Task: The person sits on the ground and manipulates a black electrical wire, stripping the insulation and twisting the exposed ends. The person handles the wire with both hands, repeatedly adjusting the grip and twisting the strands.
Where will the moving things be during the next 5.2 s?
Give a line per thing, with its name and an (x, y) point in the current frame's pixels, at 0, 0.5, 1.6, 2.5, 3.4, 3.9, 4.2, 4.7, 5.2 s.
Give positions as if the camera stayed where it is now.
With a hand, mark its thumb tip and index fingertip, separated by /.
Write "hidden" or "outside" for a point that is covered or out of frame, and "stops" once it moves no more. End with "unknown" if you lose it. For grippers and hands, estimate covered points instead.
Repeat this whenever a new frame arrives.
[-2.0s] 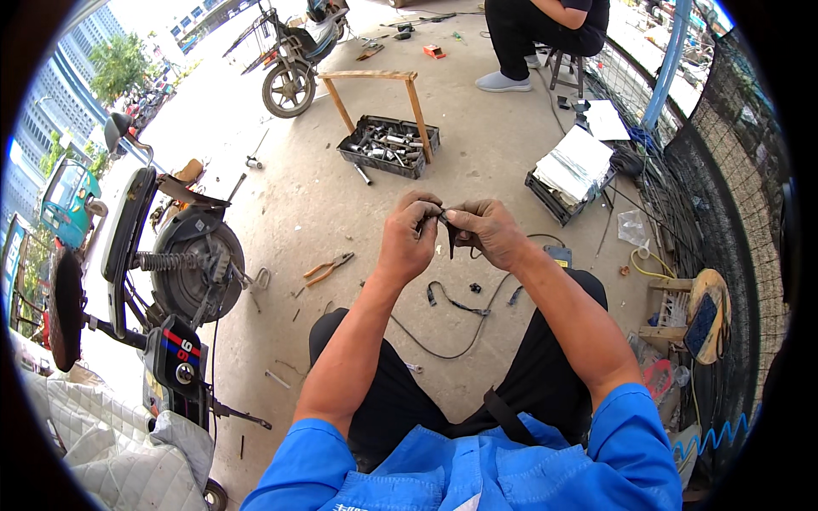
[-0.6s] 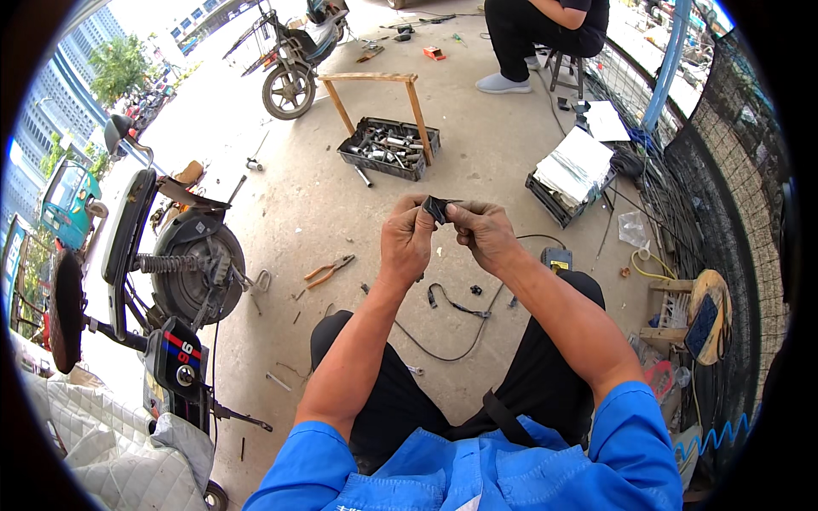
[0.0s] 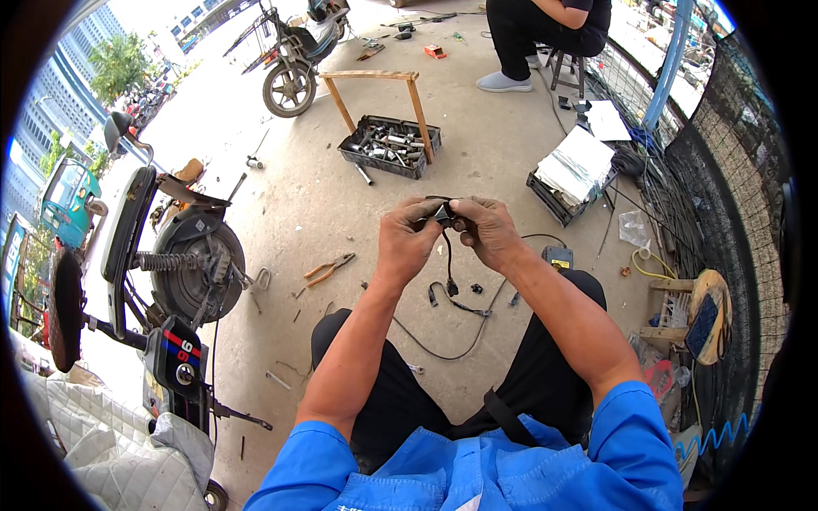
black electrical wire with plug: (444, 227) (441, 232) (424, 230) (423, 233) (429, 236) (432, 238) (436, 231) (441, 233) (435, 237)
left hand: (438, 218)/(447, 203) (433, 221)/(446, 207) (418, 212)/(424, 201) (430, 212)/(420, 203) (429, 224)/(432, 210) (442, 225)/(440, 210) (433, 209)/(442, 209) (433, 202)/(448, 204) (444, 226)/(439, 205)
right hand: (455, 202)/(453, 212) (450, 211)/(456, 219) (445, 225)/(451, 236) (444, 250)/(453, 252) (440, 246)/(454, 239) (455, 214)/(441, 223) (454, 208)/(449, 220) (450, 209)/(452, 219) (449, 212)/(454, 225)

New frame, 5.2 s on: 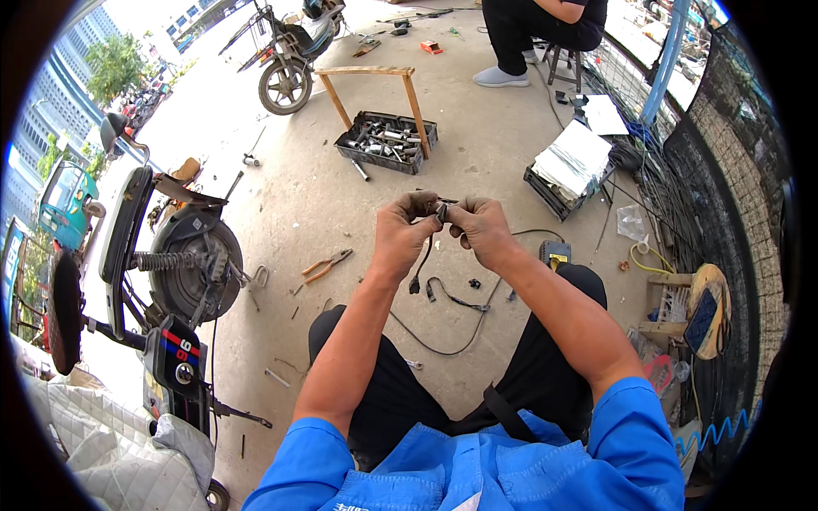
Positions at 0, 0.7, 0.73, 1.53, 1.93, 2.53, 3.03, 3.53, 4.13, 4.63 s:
black electrical wire with plug: (432, 233) (435, 232) (432, 231) (419, 227) (417, 230) (410, 230) (406, 227) (403, 226) (420, 229) (423, 231)
strip of black electrical tape: (441, 212) (441, 211) (438, 208) (432, 213) (434, 226) (426, 219) (425, 218) (422, 222) (440, 232) (447, 236)
left hand: (441, 221)/(435, 200) (432, 214)/(430, 200) (431, 213)/(428, 199) (412, 206)/(414, 191) (416, 204)/(406, 193) (412, 203)/(398, 190) (409, 200)/(394, 190) (404, 197)/(392, 190) (426, 208)/(418, 197) (429, 213)/(422, 196)
right hand: (445, 207)/(450, 220) (448, 210)/(453, 215) (449, 209)/(454, 214) (436, 224)/(443, 230) (434, 243)/(441, 238) (436, 228)/(439, 233) (437, 226)/(438, 240) (433, 244)/(436, 250) (436, 224)/(438, 229) (437, 220)/(436, 226)

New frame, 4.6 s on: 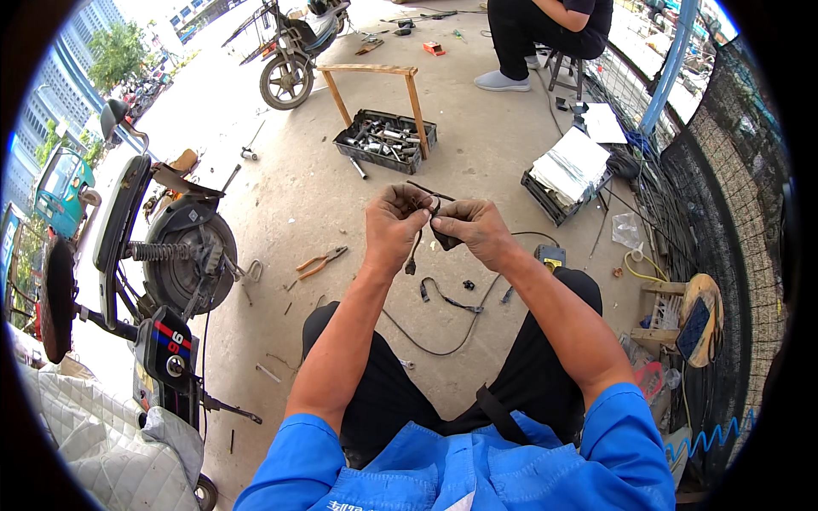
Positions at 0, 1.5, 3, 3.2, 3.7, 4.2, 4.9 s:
black electrical wire with plug: (421, 230) (434, 231) (438, 229) (433, 227) (425, 225) (424, 224) (425, 234)
strip of black electrical tape: (445, 236) (441, 213) (444, 211) (438, 207) (440, 207) (437, 210) (428, 225)
right hand: (435, 220)/(434, 226) (451, 198)/(447, 211) (444, 207)/(448, 212) (441, 209)/(445, 209) (437, 218)/(438, 225) (441, 213)/(437, 211) (432, 222)/(440, 232)

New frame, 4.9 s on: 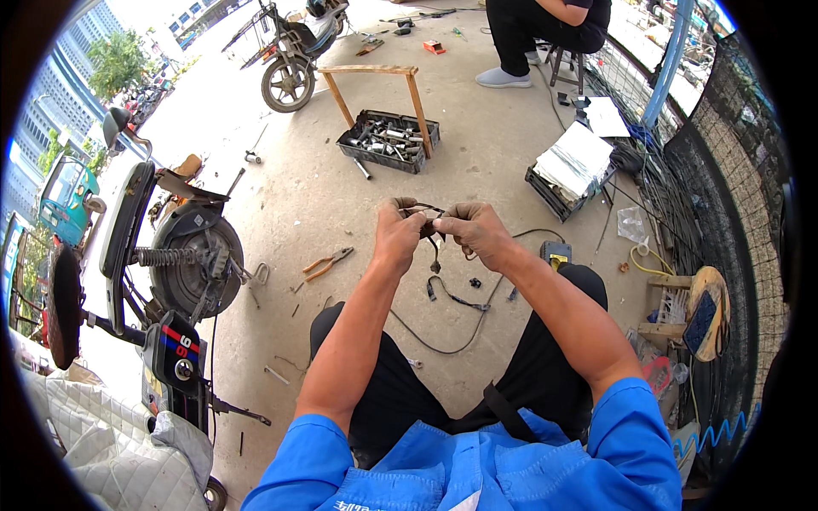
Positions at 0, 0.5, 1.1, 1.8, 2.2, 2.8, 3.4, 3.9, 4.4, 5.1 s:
strip of black electrical tape: (433, 224) (442, 225) (437, 225) (428, 220) (431, 217) (434, 217) (434, 219) (436, 211) stops
left hand: (423, 212)/(415, 202) (434, 224)/(437, 222) (426, 205)/(417, 199) (421, 196)/(409, 191) (423, 195)/(415, 189) (423, 204)/(416, 187) (428, 209)/(416, 190) (438, 216)/(423, 188) (435, 211)/(421, 187) (442, 211)/(429, 190)
right hand: (437, 221)/(446, 231) (445, 216)/(453, 228) (443, 226)/(448, 240) (435, 235)/(442, 246) (437, 233)/(444, 243) (438, 229)/(444, 236) (438, 230)/(443, 236) (445, 215)/(444, 222) (454, 200)/(445, 214) (441, 210)/(442, 212)

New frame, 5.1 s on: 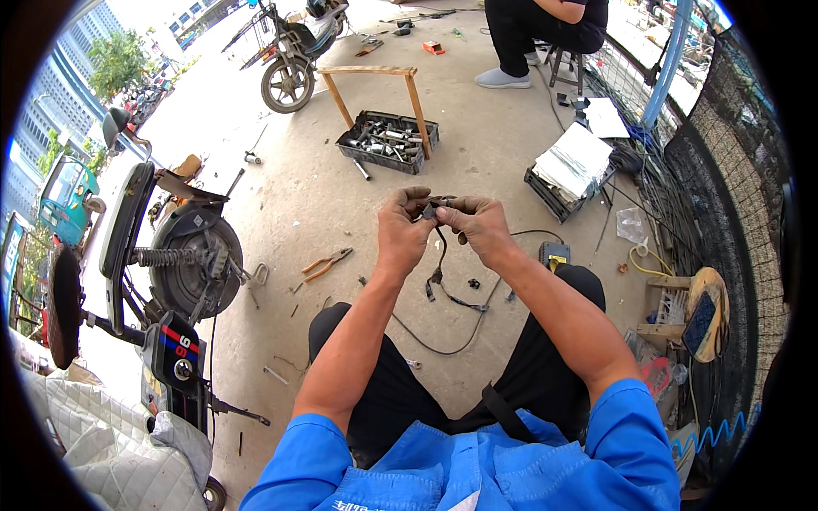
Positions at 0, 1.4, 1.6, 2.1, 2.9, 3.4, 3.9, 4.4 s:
left hand: (440, 212)/(426, 192) (433, 214)/(426, 201) (428, 210)/(421, 199) (424, 207)/(420, 195) (422, 215)/(424, 199) (415, 210)/(414, 196) (428, 215)/(414, 193) (430, 211)/(423, 200)
right hand: (438, 212)/(439, 213) (444, 209)/(451, 214) (443, 212)/(445, 211) (448, 209)/(447, 210) (443, 218)/(445, 213) (437, 224)/(442, 221) (439, 224)/(435, 229) (439, 222)/(436, 226)

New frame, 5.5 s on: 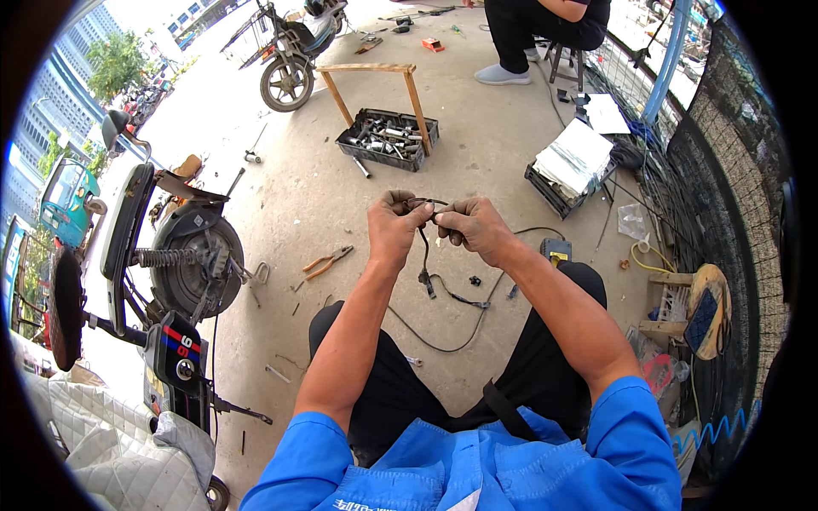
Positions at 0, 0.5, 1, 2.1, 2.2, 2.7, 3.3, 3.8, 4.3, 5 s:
black electrical wire with plug: (424, 225) (430, 222) (434, 214) (431, 221) (431, 222) (430, 223) (438, 223) (430, 222) (424, 221) (440, 214)
right hand: (440, 218)/(438, 226) (444, 205)/(440, 216) (447, 199)/(444, 212) (445, 205)/(440, 214) (446, 202)/(443, 212) (442, 207)/(443, 215) (441, 209)/(444, 215) (441, 211)/(446, 208) (439, 216)/(441, 219) (446, 211)/(449, 217)

